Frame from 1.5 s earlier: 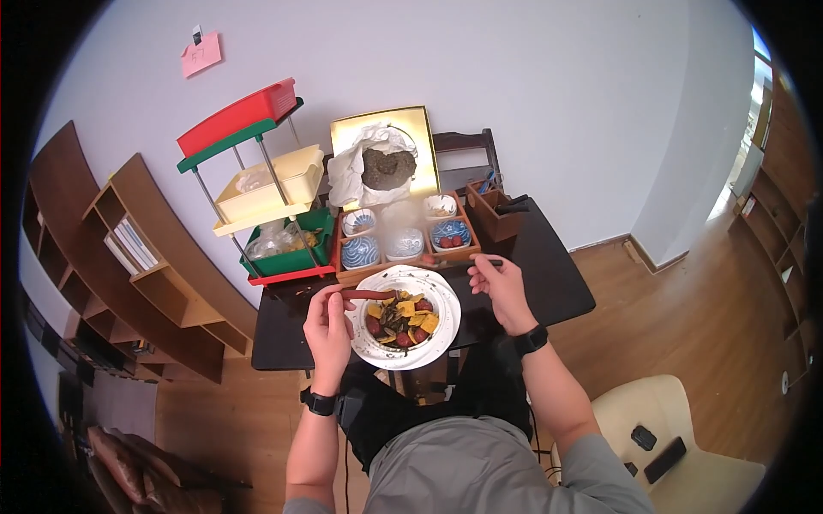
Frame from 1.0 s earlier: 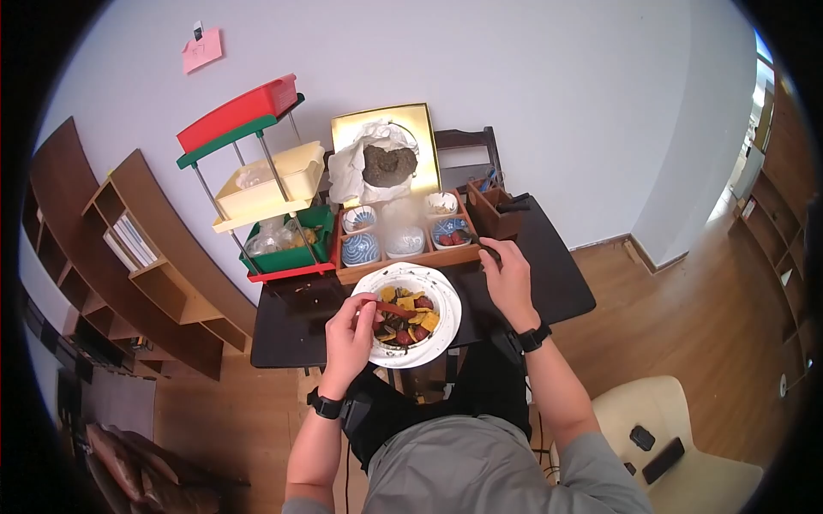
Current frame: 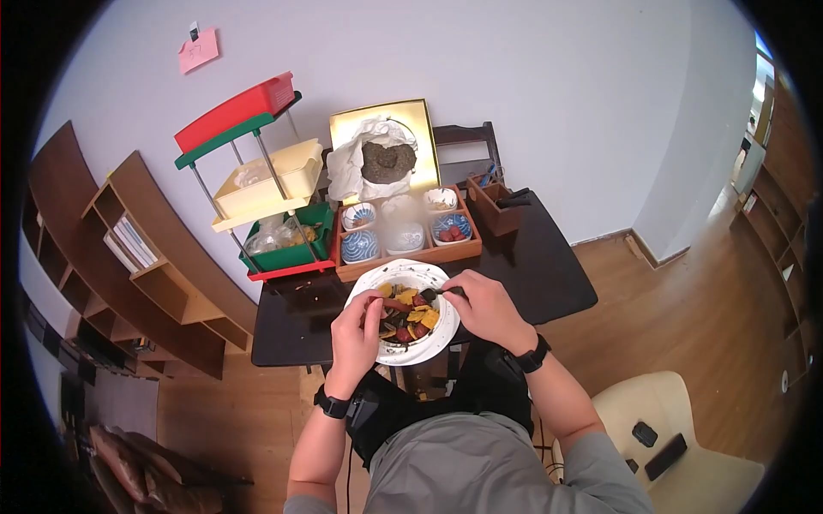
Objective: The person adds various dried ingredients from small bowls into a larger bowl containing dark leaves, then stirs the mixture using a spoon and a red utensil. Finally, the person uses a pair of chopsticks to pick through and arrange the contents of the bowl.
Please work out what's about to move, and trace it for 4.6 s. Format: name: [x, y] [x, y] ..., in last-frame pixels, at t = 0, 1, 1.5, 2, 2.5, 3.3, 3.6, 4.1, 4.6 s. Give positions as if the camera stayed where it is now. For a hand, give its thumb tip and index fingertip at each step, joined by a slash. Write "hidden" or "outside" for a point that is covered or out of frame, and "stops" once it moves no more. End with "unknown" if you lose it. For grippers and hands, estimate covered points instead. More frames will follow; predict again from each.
red-brown wooden tea utensil: [391, 303] [387, 302] [373, 293] [359, 296] [338, 318] [348, 316] [352, 319] [358, 315] [344, 330]
dark long-handled spoon: [445, 292] [444, 295] [454, 286] [473, 249] [475, 241] [416, 313] stops
red date: [419, 299] [415, 307] [417, 296] [434, 251] [454, 237] hidden hidden hidden hidden
left hand: [377, 304]/[379, 295] [370, 301]/[373, 294] [350, 295]/[356, 287] [331, 297]/[337, 288] [314, 311]/[316, 305] [332, 316]/[334, 310] [335, 319]/[337, 313] [338, 315]/[343, 309] [319, 322]/[324, 317]
right hand: [450, 295]/[451, 289] [451, 294]/[453, 290] [469, 276]/[463, 279] [489, 245]/[481, 246] [474, 252]/[474, 240] [415, 319]/[413, 308] [418, 312]/[415, 305] [426, 306]/[421, 304] [425, 309]/[421, 306]

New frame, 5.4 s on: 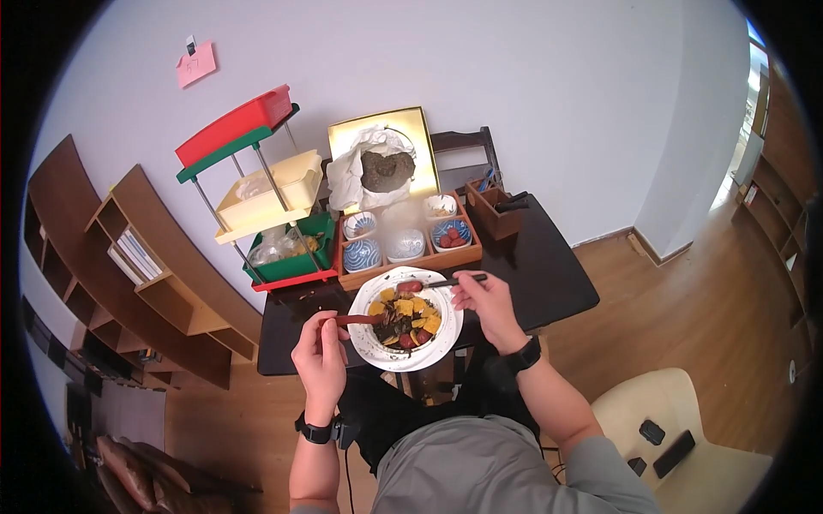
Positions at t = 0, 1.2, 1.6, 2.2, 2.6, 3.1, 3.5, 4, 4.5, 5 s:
red-brown wooden tea utensil: [358, 319] [377, 339] [377, 338] [376, 335] [378, 322] [372, 322] [384, 325] [398, 324] [400, 320] [389, 326]
dark long-handled spoon: [446, 281] [439, 336] [438, 327] [439, 324] [449, 315] [468, 276] [475, 235] [455, 310] [437, 312] [443, 316]
red date: [406, 342] [406, 342] [406, 342] [408, 340] [410, 334] [426, 285] [452, 232] hidden hidden hidden
red date: hidden hidden hidden [429, 324] [429, 324] [429, 324] [429, 324] [429, 324] [422, 325] [406, 342]
left hand: [330, 321]/[335, 312] [356, 335]/[360, 329] [358, 331]/[363, 326] [353, 326]/[360, 322] [350, 321]/[357, 314] [344, 323]/[351, 314] [358, 324]/[366, 317] [378, 323]/[383, 316] [383, 318]/[388, 312] [365, 322]/[372, 316]
right hand: [464, 276]/[456, 277] [446, 345]/[442, 334] [443, 335]/[443, 326] [449, 327]/[446, 318] [463, 305]/[456, 308] [486, 269]/[477, 271] [483, 242]/[482, 234] [460, 310]/[463, 303] [439, 313]/[443, 309] [451, 303]/[455, 305]

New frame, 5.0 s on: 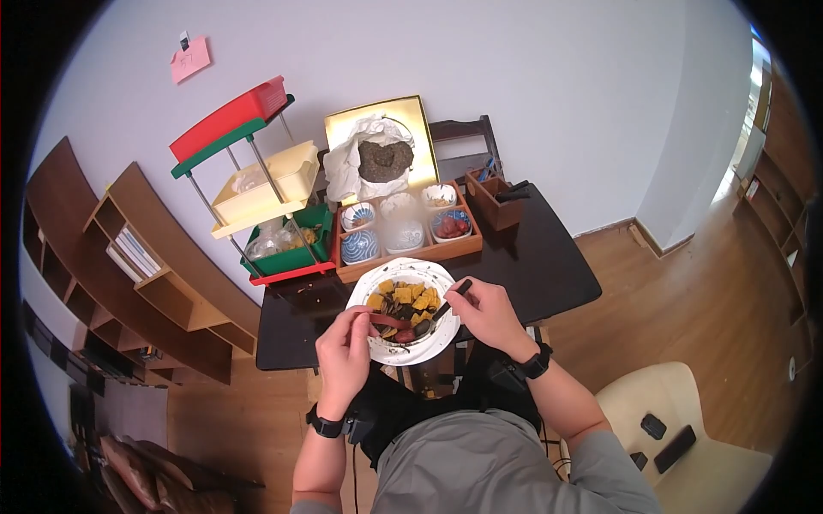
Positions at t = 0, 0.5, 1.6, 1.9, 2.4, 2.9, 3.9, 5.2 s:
red-brown wooden tea utensil: [387, 320] [370, 334] [343, 327] [343, 336] [366, 341] [356, 353] [370, 340] [334, 341]
dark long-handled spoon: [442, 308] [438, 309] [478, 223] [490, 229] [482, 260] [474, 321] [453, 321] [414, 329]
red date: [405, 335] [400, 335] [451, 217] hidden hidden hidden hidden hidden
left hand: [362, 316]/[370, 310] [348, 327]/[352, 322] [307, 327]/[316, 321] [306, 337]/[316, 329] [326, 341]/[336, 335] [313, 352]/[325, 347] [334, 347]/[344, 339] [301, 348]/[310, 339]
right hand: [451, 296]/[454, 297] [445, 300]/[444, 300] [489, 233]/[486, 224] [495, 243]/[493, 230] [502, 267]/[498, 258] [498, 315]/[489, 308] [474, 326]/[467, 318] [431, 332]/[427, 322]

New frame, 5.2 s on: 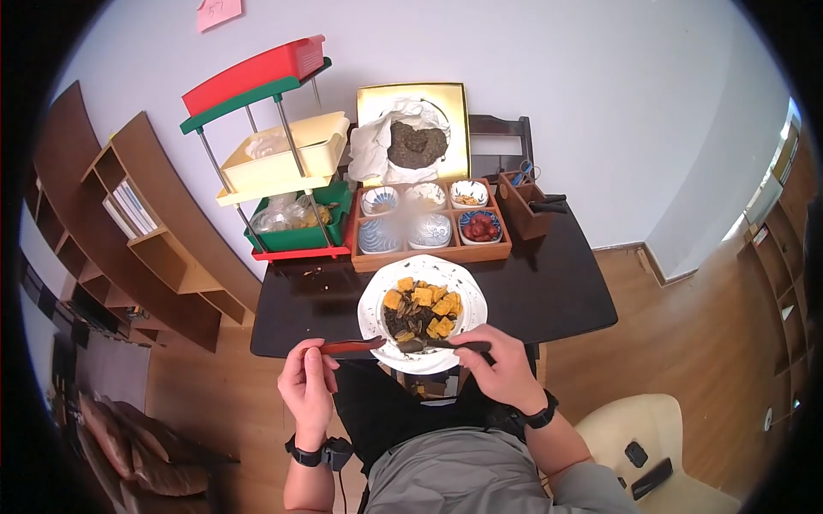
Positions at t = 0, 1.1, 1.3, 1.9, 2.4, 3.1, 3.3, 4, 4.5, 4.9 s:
red-brown wooden tea utensil: [350, 346] [375, 329] [373, 329] [369, 329] [376, 331] [409, 326] [401, 322] [405, 331] [389, 333] [381, 337]
dark long-handled spoon: [444, 344] [448, 324] [449, 324] [446, 319] [443, 320] [475, 319] [480, 318] [484, 318] [483, 316] [466, 330]
yellow dried peel square: [404, 337] [404, 337] [404, 337] [404, 337] [404, 337] [448, 330] [446, 332] [446, 332] [446, 332] [421, 340]
left hand: [312, 350]/[322, 340] [355, 334]/[358, 327] unknown
right hand: [461, 349]/[459, 338] [458, 334]/[457, 322] [459, 334]/[458, 323] [462, 325]/[460, 315] [453, 327]/[448, 319] [493, 316]/[484, 312] [500, 314]/[491, 310] [505, 315]/[495, 311] [509, 311]/[500, 306] [481, 331]/[479, 324]

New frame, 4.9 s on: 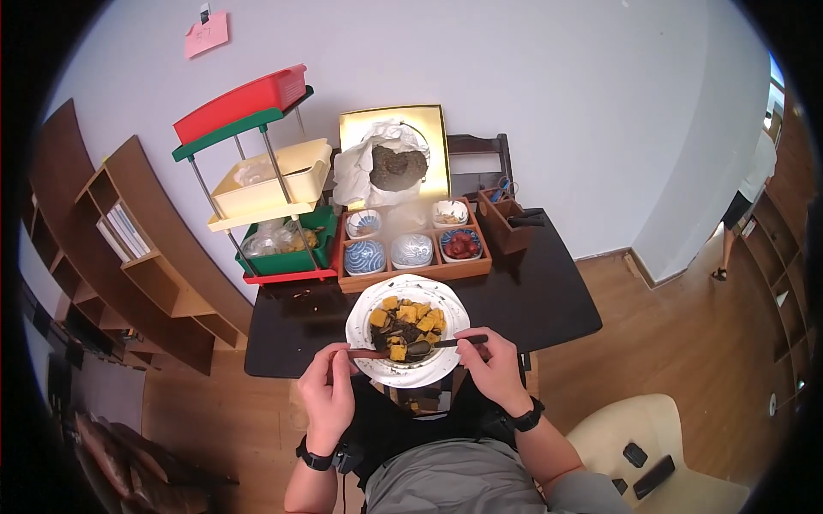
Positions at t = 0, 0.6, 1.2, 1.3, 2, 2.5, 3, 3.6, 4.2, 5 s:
red-brown wooden tea utensil: [366, 352] [365, 351] [365, 353] [365, 352] [367, 352] [377, 327] [384, 310] [363, 318] [370, 316] [349, 255]
dark long-handled spoon: [447, 343] [442, 341] [434, 343] [437, 341] [436, 340] [450, 319] [453, 308] [437, 305] [433, 306] [402, 249]
yellow dried peel square: [397, 351] [395, 350] [392, 351] [393, 349] [387, 346] [402, 317] [409, 303] [393, 302] [387, 313] [374, 264]
left hand: [339, 353]/[345, 345] [341, 356]/[346, 349] [342, 356]/[347, 350] [343, 355]/[346, 350] [344, 354]/[350, 346] [354, 330]/[359, 323] [360, 312]/[365, 305] [344, 319]/[347, 312] [350, 317]/[354, 310] [329, 254]/[333, 249]
right hand: [462, 344]/[460, 337] [457, 344]/[456, 336] [448, 347]/[446, 336] [449, 345]/[446, 336] [451, 339]/[445, 333] [472, 317]/[464, 312] [479, 303]/[469, 300] [452, 307]/[449, 300] [449, 303]/[442, 300] [416, 249]/[411, 244]

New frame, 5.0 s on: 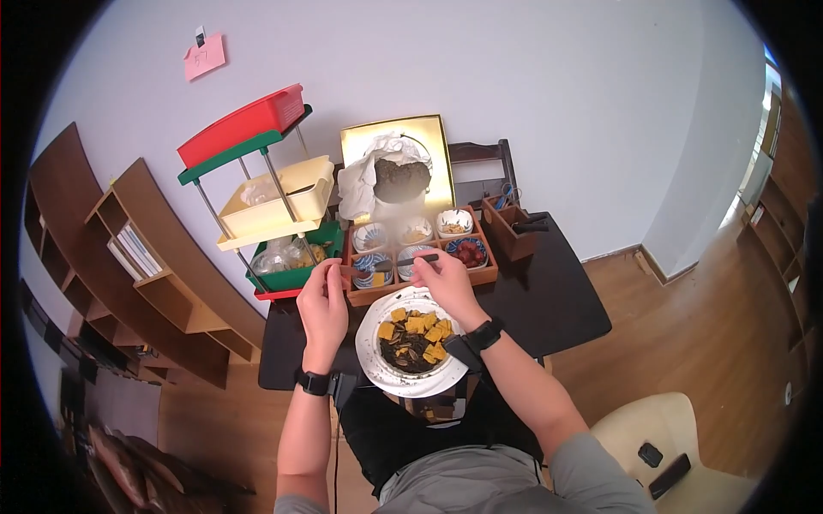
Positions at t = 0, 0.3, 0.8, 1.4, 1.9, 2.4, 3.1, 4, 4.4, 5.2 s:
red-brown wooden tea utensil: [354, 271] [343, 293] [358, 292] [358, 290] [345, 296] [349, 293] [343, 274] [351, 324] [354, 327] [357, 308]
dark long-handled spoon: [406, 262] [428, 270] [427, 278] [423, 281] [419, 280] [416, 283] [406, 263] [424, 309] [424, 315] [431, 304]
yellow dried peel square: [379, 278] [388, 290] [388, 290] [383, 294] [378, 296] [377, 292] [371, 270] [376, 276] stops
left hand: [335, 271]/[338, 265] [323, 289]/[328, 285] [338, 290]/[344, 286] [334, 286]/[341, 281] [322, 291]/[330, 289] [320, 286]/[330, 284] [313, 265]/[323, 264] [328, 310]/[335, 310] [330, 314]/[337, 313] [327, 303]/[336, 297]
right hand: [420, 261]/[416, 257] [440, 272]/[437, 266] [436, 280]/[435, 274] [434, 277]/[430, 275] [430, 276]/[427, 274] [427, 277]/[424, 277] [418, 260]/[415, 259] [433, 304]/[431, 302] [431, 309]/[427, 309] [443, 293]/[435, 298]

